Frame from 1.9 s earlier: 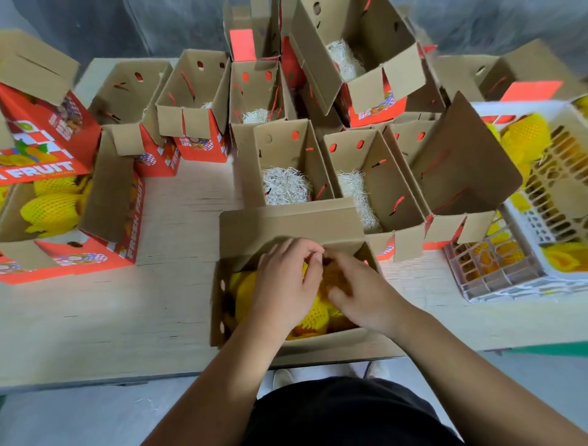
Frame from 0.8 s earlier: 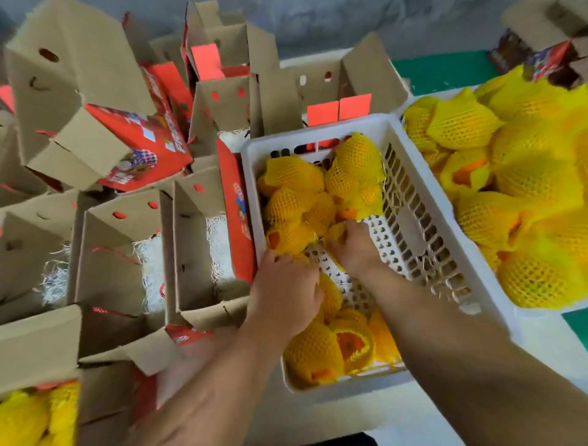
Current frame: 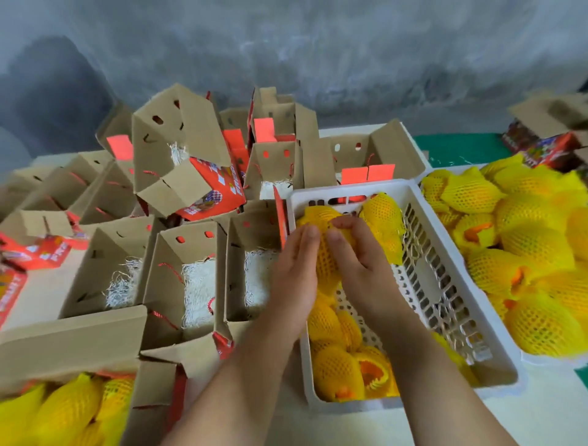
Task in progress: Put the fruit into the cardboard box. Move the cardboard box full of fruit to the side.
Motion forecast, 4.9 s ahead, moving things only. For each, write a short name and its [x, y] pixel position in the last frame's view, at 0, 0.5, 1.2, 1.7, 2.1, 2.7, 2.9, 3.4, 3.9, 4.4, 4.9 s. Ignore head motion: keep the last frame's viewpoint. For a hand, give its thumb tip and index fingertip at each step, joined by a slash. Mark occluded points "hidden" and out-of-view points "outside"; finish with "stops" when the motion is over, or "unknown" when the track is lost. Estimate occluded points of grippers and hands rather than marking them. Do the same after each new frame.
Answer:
red cardboard fruit box: [83, 395] [83, 395] [100, 406] [106, 402] [114, 404] outside outside outside stops
red cardboard fruit box with shredded paper: [106, 267] [106, 267] [106, 267] [106, 267] [106, 267] [106, 267] [106, 267] [106, 267] [106, 267] [108, 284] [24, 394]
fruit in yellow foam net: [323, 248] [14, 387] [48, 430] [39, 437] [39, 437] [39, 437] [39, 437] [39, 437] [39, 437] hidden hidden
left hand: [316, 223]/[325, 217] [52, 331]/[81, 314] outside outside outside outside outside outside outside [37, 342]/[58, 314] outside
right hand: [333, 231]/[327, 229] [85, 313]/[93, 314] [76, 421]/[122, 386] [101, 388]/[110, 374] [122, 409]/[146, 381] outside outside outside outside [52, 360]/[72, 342] outside

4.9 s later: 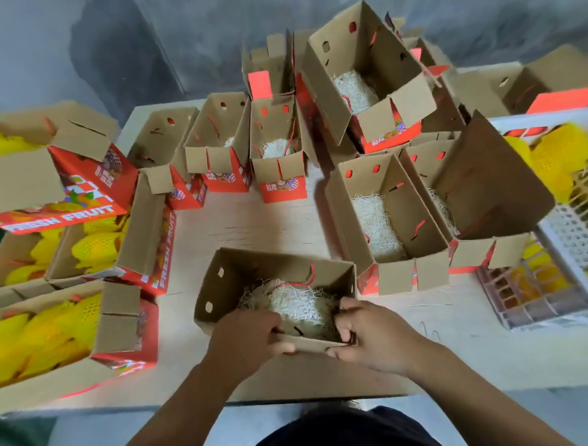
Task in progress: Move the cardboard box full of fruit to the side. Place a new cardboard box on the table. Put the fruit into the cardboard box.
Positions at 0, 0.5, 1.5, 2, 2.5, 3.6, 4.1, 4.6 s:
red cardboard fruit box with shredded paper: [278, 299] [311, 311] [341, 347] [334, 324] [357, 312] [374, 306] stops
fruit in yellow foam net: hidden hidden hidden hidden hidden [564, 284] outside outside
left hand: [296, 345]/[275, 338] [337, 352]/[319, 343] [385, 399]/[365, 393] [372, 369]/[350, 368] [381, 354]/[360, 354] [573, 239]/[569, 242] outside/[580, 194] outside
right hand: [330, 351]/[350, 339] [394, 282]/[407, 262] [417, 325]/[415, 304] [400, 285]/[386, 242] [428, 290]/[412, 271] outside/[561, 278] outside outside/[578, 272]

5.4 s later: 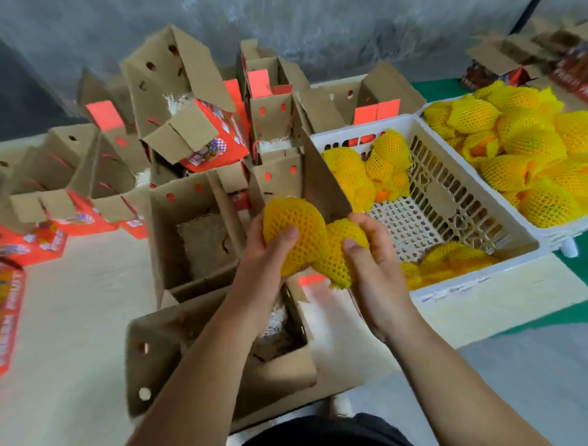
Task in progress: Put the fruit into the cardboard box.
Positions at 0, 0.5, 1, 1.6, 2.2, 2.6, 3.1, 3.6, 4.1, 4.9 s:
fruit in yellow foam net: [294, 233] [193, 337] [187, 343] [182, 342] [184, 352] stops
fruit in yellow foam net: [342, 252] [216, 340] [222, 337] [218, 330] [224, 335] stops
fruit in yellow foam net: hidden hidden hidden hidden [452, 251] [475, 240] [459, 240] [432, 211] [428, 204] [425, 212]
left hand: [293, 228]/[284, 208] [191, 322]/[199, 328] [201, 328]/[190, 332] [191, 357]/[200, 344] [357, 258]/[372, 246] [403, 234]/[407, 235] [403, 228]/[403, 229] [430, 215]/[399, 207] [430, 224]/[396, 183] [428, 231]/[403, 200]
right hand: [346, 245]/[348, 219] [207, 333]/[225, 317] [210, 328]/[244, 302] [208, 339]/[229, 311] [363, 248]/[355, 220] [463, 271]/[456, 246] [453, 260]/[439, 224] [421, 205]/[408, 200] [423, 186]/[406, 196] [433, 280]/[412, 253]

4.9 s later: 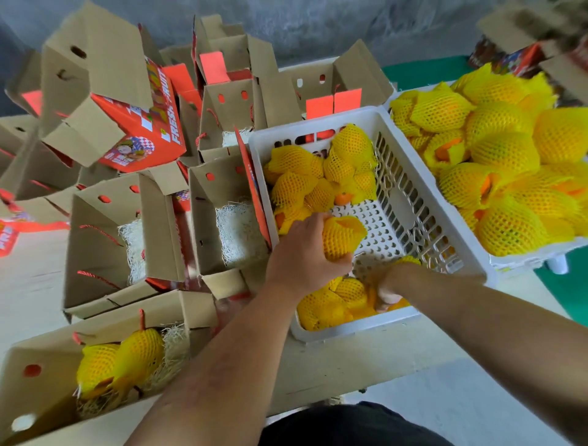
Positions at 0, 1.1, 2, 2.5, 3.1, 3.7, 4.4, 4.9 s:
fruit in yellow foam net: [341, 237] [34, 378] [16, 372] [101, 338] [118, 341] [73, 419] [95, 404] hidden
fruit in yellow foam net: [393, 285] [95, 374] [164, 347] [119, 365] [119, 365] [119, 365] [119, 365] hidden
left hand: [354, 256]/[331, 217] [59, 354]/[77, 328] [41, 342]/[31, 345] [105, 347]/[111, 354] [50, 335]/[74, 319] outside [26, 376]/[31, 355] [70, 349]/[88, 336]
right hand: [374, 302]/[360, 269] [116, 321]/[127, 308] [161, 322]/[165, 310] [97, 341]/[126, 316] [117, 350]/[129, 314] [78, 422]/[72, 412] [77, 395]/[86, 408] [97, 363]/[105, 357]

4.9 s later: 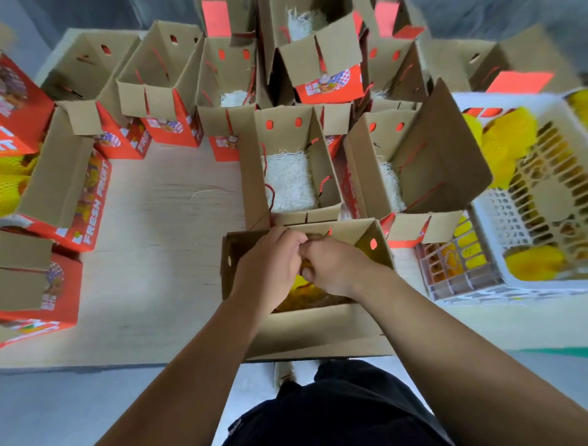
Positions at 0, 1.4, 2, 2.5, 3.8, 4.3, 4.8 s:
fruit in yellow foam net: hidden [460, 161] [468, 151] [488, 156] [502, 167] [565, 142] [347, 208]
fruit in yellow foam net: hidden hidden hidden hidden [481, 242] [564, 173] [381, 232]
left hand: [295, 246]/[303, 240] [489, 174]/[495, 177] [483, 168]/[484, 140] [479, 171]/[474, 143] [516, 181]/[495, 149] [587, 162]/[571, 124] [374, 221]/[342, 193]
right hand: [303, 266]/[302, 264] [469, 175]/[474, 156] [450, 157]/[456, 155] [492, 158]/[468, 160] [514, 254]/[477, 228] [554, 182]/[550, 161] [363, 255]/[374, 212]

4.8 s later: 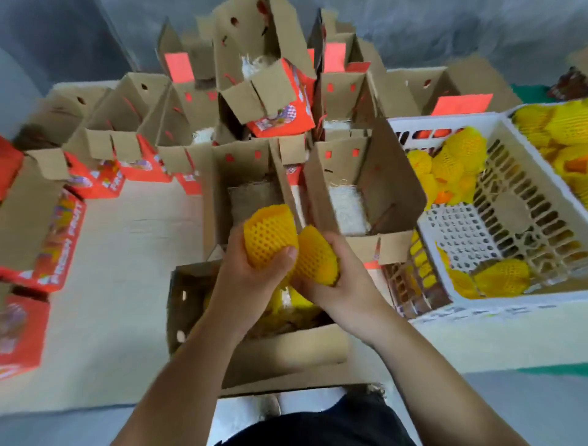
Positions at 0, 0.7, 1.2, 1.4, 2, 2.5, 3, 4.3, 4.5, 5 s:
fruit in yellow foam net: [271, 237] [249, 341] [263, 325] [267, 326] [266, 331] [257, 330] hidden [366, 286] stops
fruit in yellow foam net: [314, 257] [303, 337] [297, 329] [298, 331] hidden hidden hidden hidden hidden hidden
fruit in yellow foam net: hidden hidden hidden hidden hidden hidden hidden [449, 260] [452, 233] [458, 229]
left hand: [293, 249]/[270, 222] [257, 363]/[251, 317] [245, 323]/[267, 307] [255, 321]/[263, 309] [247, 329]/[255, 314] [243, 328]/[252, 328] [319, 273]/[325, 280] [441, 236]/[424, 226] [468, 243]/[440, 203] [457, 243]/[444, 205]
right hand: [295, 282]/[306, 239] [294, 326]/[293, 322] [280, 309]/[274, 314] [260, 299]/[283, 287] [266, 290]/[263, 284] [265, 292]/[266, 286] [331, 275]/[314, 255] [450, 272]/[428, 240] [436, 227]/[444, 235] [456, 205]/[434, 217]

